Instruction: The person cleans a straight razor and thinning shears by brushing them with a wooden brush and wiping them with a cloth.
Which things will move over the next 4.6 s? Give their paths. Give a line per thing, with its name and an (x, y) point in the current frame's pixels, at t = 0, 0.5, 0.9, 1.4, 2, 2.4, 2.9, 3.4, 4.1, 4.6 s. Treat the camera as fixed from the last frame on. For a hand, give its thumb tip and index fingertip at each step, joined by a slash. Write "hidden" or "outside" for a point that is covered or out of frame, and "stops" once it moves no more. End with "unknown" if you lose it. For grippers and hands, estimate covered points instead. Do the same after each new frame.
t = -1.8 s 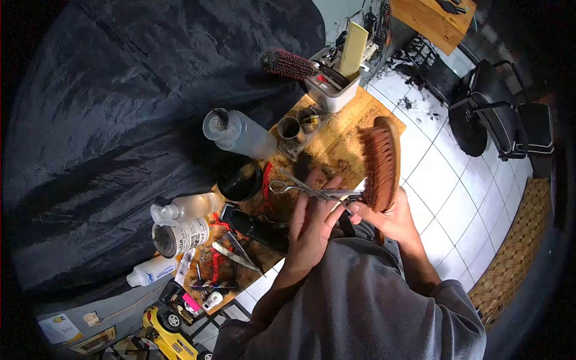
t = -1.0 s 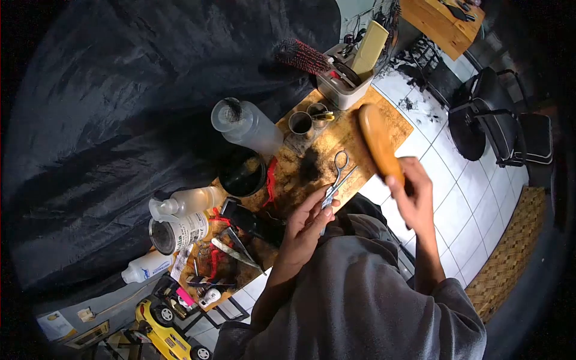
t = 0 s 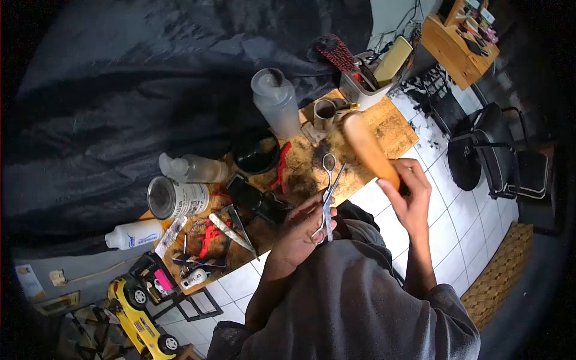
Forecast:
wooden bristle brush: (373, 156) (349, 193) (318, 257) (324, 251) (339, 238) (332, 177) (316, 176) (312, 155) (330, 208) (313, 151)
silver thinning shears: (328, 197) (310, 231) (304, 237) (307, 238) (277, 198) (296, 195) (287, 203) (280, 190) (273, 187) (284, 187)
left hand: (318, 209)/(330, 197) (301, 241)/(312, 223) (291, 256)/(302, 242) (294, 254)/(305, 237) (268, 211)/(275, 192) (289, 202)/(288, 184) (278, 212)/(280, 190) (275, 205)/(280, 184) (267, 204)/(268, 183) (278, 205)/(280, 184)
right hand: (379, 183)/(391, 164) (353, 221)/(368, 196) (323, 279)/(327, 253) (332, 271)/(336, 245) (356, 245)/(344, 223) (351, 196)/(344, 166) (339, 195)/(328, 164) (336, 187)/(330, 157) (351, 217)/(335, 194) (335, 174)/(328, 142)

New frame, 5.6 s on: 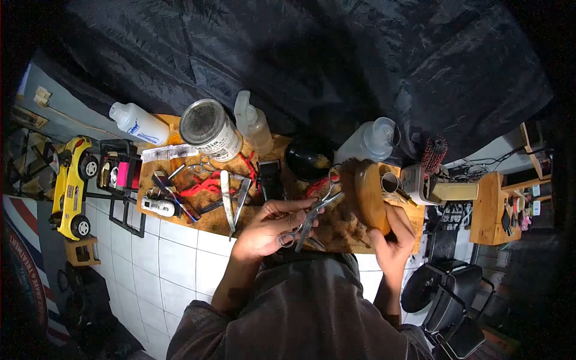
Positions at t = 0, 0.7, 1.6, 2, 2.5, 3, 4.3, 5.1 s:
wooden bristle brush: (372, 203) (347, 218) (349, 239) (326, 267) (349, 218) (345, 232) (352, 198) (343, 217)
silver thinning shears: (315, 209) (312, 208) (312, 203) (298, 192) (304, 238) (318, 211) (315, 231) (310, 217)
left hand: (300, 214)/(310, 199) (301, 212)/(312, 195) (297, 213)/(311, 197) (284, 202)/(294, 181) (301, 226)/(317, 214) (303, 234)/(318, 212) (308, 227)/(319, 222) (300, 212)/(309, 200)
right hand: (362, 232)/(378, 205) (349, 247)/(361, 220) (353, 259)/(360, 232) (340, 281)/(336, 256) (354, 242)/(365, 218) (353, 254)/(359, 226) (353, 229)/(370, 201) (351, 244)/(364, 216)

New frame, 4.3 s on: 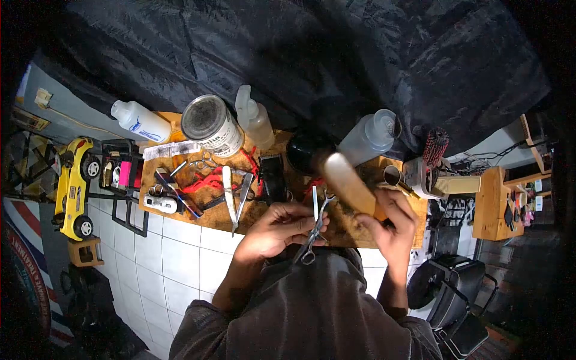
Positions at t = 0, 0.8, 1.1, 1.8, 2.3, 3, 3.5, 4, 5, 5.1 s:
wooden bristle brush: (355, 191) (346, 211) (334, 254) (352, 203) (346, 247) (337, 245) (342, 244) (341, 245) (343, 211) (362, 190)
silver thinning shears: (318, 225) (312, 211) (299, 198) (312, 204) (299, 198) (311, 207) (324, 221) (329, 225) (320, 224) (323, 219)
left hand: (310, 220)/(321, 216) (302, 206)/(311, 193) (289, 194)/(297, 185) (301, 208)/(309, 198) (289, 195)/(298, 184) (304, 207)/(315, 196) (323, 223)/(334, 216) (321, 231)/(337, 218) (319, 234)/(330, 210) (321, 231)/(330, 207)
right hand: (355, 222)/(372, 193) (354, 237)/(367, 209) (351, 268)/(351, 241) (355, 235)/(367, 206) (356, 265)/(358, 236) (350, 261)/(351, 236) (355, 260)/(358, 233) (354, 260)/(357, 233) (355, 235)/(367, 210) (363, 216)/(382, 193)

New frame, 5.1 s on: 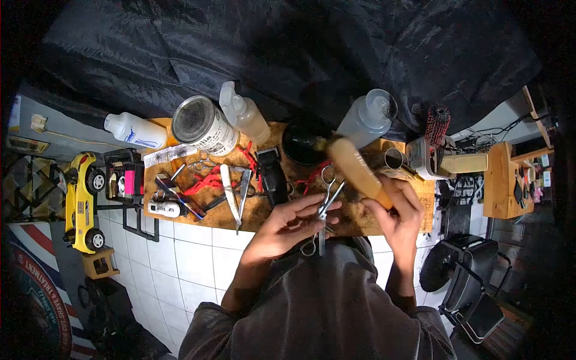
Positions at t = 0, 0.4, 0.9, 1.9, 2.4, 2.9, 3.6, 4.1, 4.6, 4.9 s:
wooden bristle brush: (363, 176) (335, 217) (333, 221) (340, 193) (349, 185) (371, 206) (391, 206) (382, 207) stops
silver thinning shears: (323, 211) (315, 196) (322, 197) (312, 195) (314, 199) (300, 195) (365, 213) (395, 230) (374, 230) (349, 218)
left hand: (322, 223)/(331, 197) (312, 216)/(315, 185) (319, 226)/(323, 184) (265, 195)/(307, 180) (265, 184)/(313, 182) (303, 207)/(300, 175) (363, 220)/(363, 195) (391, 246)/(392, 207) (376, 237)/(383, 215) (348, 223)/(360, 219)
right hand: (366, 204)/(384, 178) (349, 237)/(353, 211) (348, 240)/(355, 217) (352, 221)/(361, 192) (357, 219)/(370, 192) (384, 227)/(393, 205) (384, 229)/(386, 222) (405, 221)/(413, 199) (380, 231)/(382, 214) (364, 243)/(366, 220)

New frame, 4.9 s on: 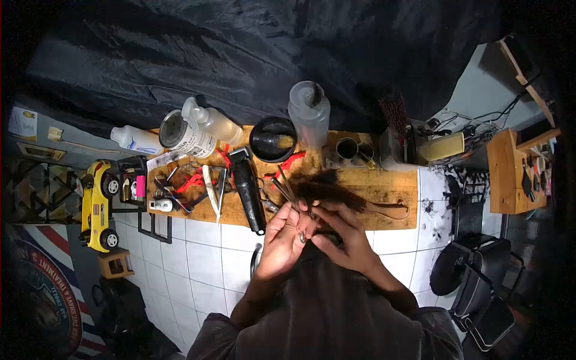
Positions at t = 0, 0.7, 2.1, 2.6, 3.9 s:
silver thinning shears: (296, 207) (309, 210) (274, 191) (275, 194) (276, 219)
left hand: (292, 211)/(306, 208) (286, 222)/(298, 206) (202, 152)/(264, 136) (202, 154)/(263, 139) unknown
right hand: (317, 234)/(317, 210) (294, 231)/(297, 211) (295, 208)/(297, 184) (296, 207)/(297, 187) (286, 259)/(267, 246)

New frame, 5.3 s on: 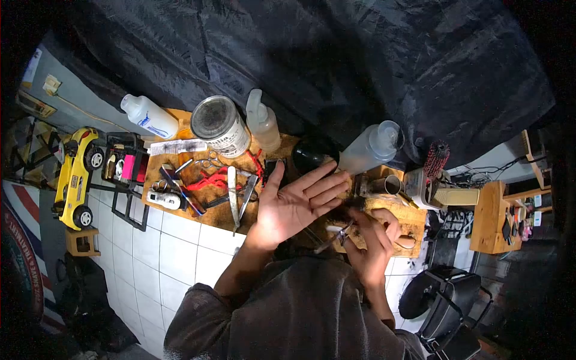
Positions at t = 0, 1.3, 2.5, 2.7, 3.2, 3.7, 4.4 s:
silver thinning shears: (340, 234) (344, 202) (342, 204) (344, 202) (341, 203) (333, 213) (329, 213)
left hand: (277, 160)/(334, 164) (312, 195)/(319, 183) (319, 200)/(320, 188) (314, 194)/(316, 181) (307, 193)/(309, 180) (289, 182)/(305, 172) (309, 191)/(316, 183)
right hand: (347, 241)/(355, 214) (353, 230)/(368, 201) (350, 231)/(366, 202) (351, 230)/(367, 202) (350, 231)/(366, 201) (338, 239)/(354, 204) (338, 238)/(351, 206)

